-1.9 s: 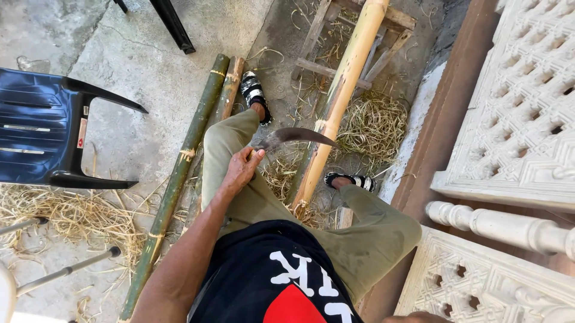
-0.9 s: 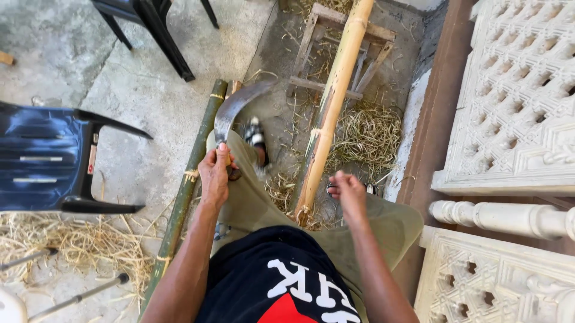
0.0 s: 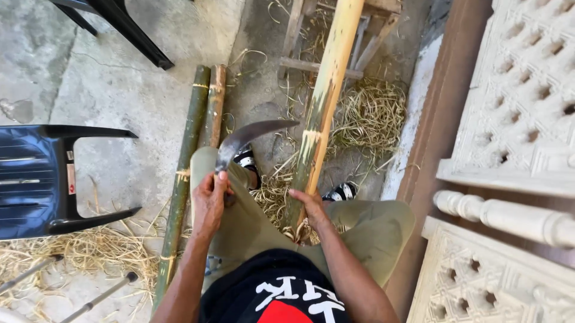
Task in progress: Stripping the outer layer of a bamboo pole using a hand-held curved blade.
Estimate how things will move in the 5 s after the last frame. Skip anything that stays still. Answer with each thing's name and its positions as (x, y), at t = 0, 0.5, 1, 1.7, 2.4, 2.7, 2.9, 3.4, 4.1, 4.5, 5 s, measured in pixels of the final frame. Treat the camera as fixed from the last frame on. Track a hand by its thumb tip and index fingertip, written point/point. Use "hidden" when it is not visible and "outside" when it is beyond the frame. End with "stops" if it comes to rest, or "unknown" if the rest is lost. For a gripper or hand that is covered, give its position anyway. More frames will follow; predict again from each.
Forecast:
curved sickle blade: (243, 136) (318, 138) (340, 73) (329, 127) (310, 180) (332, 102) (343, 66) (331, 114) (314, 178) (322, 131) (336, 75)
left hand: (225, 175)/(232, 185) (304, 145)/(293, 151) (333, 77)/(321, 77) (323, 126)/(313, 122) (303, 186)/(292, 183) (322, 104)/(311, 104) (334, 70)/(322, 68) (325, 114)/(315, 112) (306, 177)/(299, 171) (311, 132)/(304, 130) (327, 74)/(318, 74)
right hand: (293, 194)/(297, 187) (344, 141)/(352, 135) (350, 83)/(353, 89) (337, 134)/(344, 144) (322, 192)/(326, 199) (343, 108)/(347, 115) (351, 74)/(357, 79) (342, 122)/(347, 131) (327, 188)/(329, 193) (334, 136)/(336, 142) (344, 75)/(352, 81)

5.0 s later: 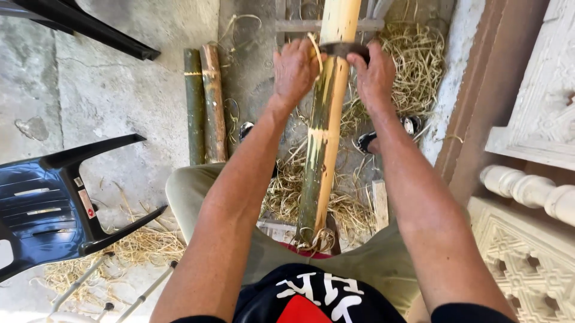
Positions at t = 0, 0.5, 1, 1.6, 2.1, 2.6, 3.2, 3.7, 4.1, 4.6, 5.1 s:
curved sickle blade: (336, 49) (333, 135) (315, 216) (339, 40) (331, 114) (317, 209) (332, 64) (330, 89) (327, 128) (312, 214) (329, 145)
left hand: (322, 51)/(310, 51) (319, 142)/(310, 137) (304, 217)/(298, 205) (325, 42)/(314, 36) (316, 119)/(308, 113) (306, 211)/(300, 200) (313, 67)/(308, 65) (317, 95)/(310, 88) (310, 134)/(304, 128) (299, 212)/(293, 205) (317, 154)/(306, 146)
right hand: (346, 49)/(361, 53) (343, 142)/(357, 146) (325, 218)/(336, 221) (349, 45)/(361, 46) (342, 120)/(357, 123) (329, 213)/(342, 217) (344, 70)/(359, 76) (343, 95)/(360, 98) (339, 135)/(357, 137) (322, 225)/(330, 224) (340, 151)/(355, 150)

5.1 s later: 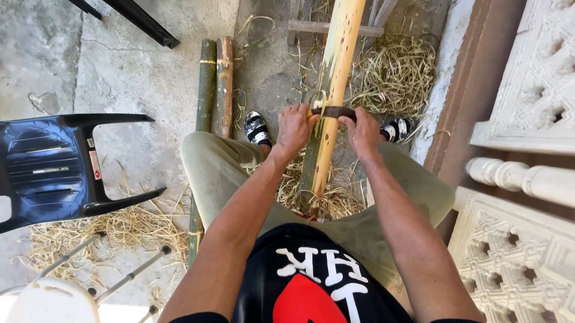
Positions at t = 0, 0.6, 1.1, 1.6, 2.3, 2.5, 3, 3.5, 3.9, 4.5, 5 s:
curved sickle blade: (329, 111) (319, 158) (332, 127) (311, 186) (315, 175) (316, 181) (259, 99) (284, 140) (279, 134) (293, 142) (269, 142)
partly stripped bamboo pole: (332, 90) (332, 90) (332, 90) (332, 90) (332, 90) (332, 90) (332, 90) (332, 90) (332, 90) (332, 90) (353, 61)
left hand: (318, 117)/(309, 111) (302, 162)/(297, 158) (318, 130)/(308, 126) (301, 185)/(293, 178) (301, 182)/(292, 176) (302, 188)/(291, 182) (264, 134)/(251, 135) (276, 157)/(262, 153) (276, 154)/(262, 149) (282, 149)/(268, 143) (277, 157)/(262, 154)
right hand: (339, 117)/(352, 119) (329, 168)/(334, 172) (338, 131)/(350, 133) (321, 190)/(326, 193) (325, 183)/(334, 185) (323, 190)/(334, 189) (313, 190)/(322, 171) (309, 183)/(312, 185) (325, 173)/(323, 177) (361, 165)/(376, 154) (315, 166)/(327, 159)

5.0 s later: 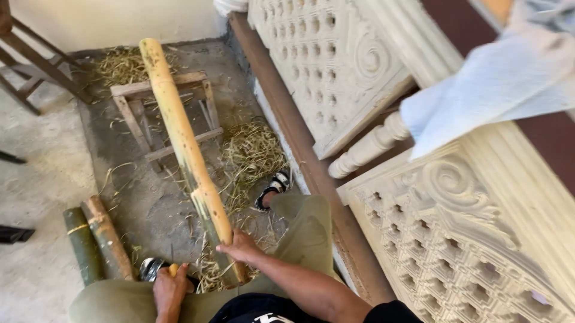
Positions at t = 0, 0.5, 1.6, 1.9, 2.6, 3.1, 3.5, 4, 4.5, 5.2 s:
curved sickle blade: (172, 254) (193, 248) (194, 174) (184, 153) (204, 199) (228, 280) (194, 173) (195, 180) (215, 237) (188, 163)
partly stripped bamboo pole: (190, 160) (190, 173) (190, 185) stops
left hand: (186, 262)/(172, 269) (195, 284)/(187, 290) (186, 180)/(180, 191) (177, 158)/(168, 166) (194, 207)/(186, 216) (216, 281)/(205, 291) (185, 180)/(177, 190) (186, 188)/(178, 196) (206, 245)/(196, 254) (180, 171)/(173, 179)
right hand: (219, 246)/(229, 235) (216, 265)/(229, 249) (208, 170)/(215, 173) (193, 156)/(207, 154) (215, 202)/(226, 199) (242, 282)/(255, 283) (203, 172)/(207, 170) (202, 179)/(213, 180) (227, 237)/(237, 237) (197, 162)/(206, 162)

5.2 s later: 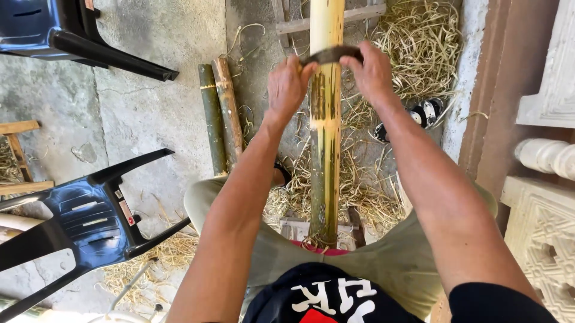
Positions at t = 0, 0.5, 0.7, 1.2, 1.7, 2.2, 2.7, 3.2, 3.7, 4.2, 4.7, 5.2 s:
curved sickle blade: (328, 55) (327, 110) (328, 136) (323, 182) (326, 35) (324, 112) (323, 205) (324, 52) (324, 91) (322, 166) (320, 122) (320, 54)
left hand: (313, 66)/(301, 73) (315, 118)/(301, 124) (315, 146)/(302, 150) (311, 194)/(297, 195) (309, 47)/(295, 54) (311, 123)/(297, 129) (310, 209)/(297, 212) (307, 61)/(294, 69) (311, 98)/(297, 105) (310, 177)/(296, 182) (304, 130)/(292, 135) (304, 61)/(291, 68)
right hand: (340, 59)/(352, 61) (338, 109)/(352, 111) (339, 140)/(351, 142) (340, 189)/(346, 195) (336, 40)/(348, 38) (335, 116)/(345, 116) (337, 210)/(343, 209) (338, 59)/(343, 58) (335, 95)/(339, 93) (336, 167)/(336, 169) (335, 127)/(335, 124) (328, 58)/(336, 59)

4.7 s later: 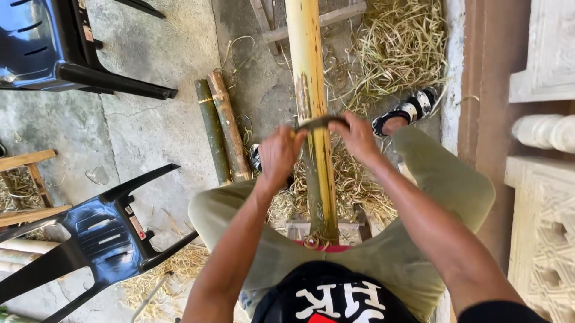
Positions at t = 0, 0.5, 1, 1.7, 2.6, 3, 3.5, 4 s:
curved sickle blade: (317, 123) (309, 56) (312, 111) (321, 177) (315, 111) (320, 155) (320, 208) (319, 141)
left hand: (302, 133)/(291, 138) (295, 66)/(282, 74) (301, 123)/(286, 130) (309, 189)/(296, 192) (303, 121)/(289, 129) (309, 167)/(295, 173) (308, 215)/(295, 215) (306, 151)/(294, 157)
right hand: (333, 126)/(333, 122) (318, 59)/(326, 59) (322, 113)/(329, 111) (339, 182)/(348, 188) (325, 114)/(332, 110) (332, 155)/(336, 152) (336, 208)/(348, 215) (331, 141)/(337, 142)

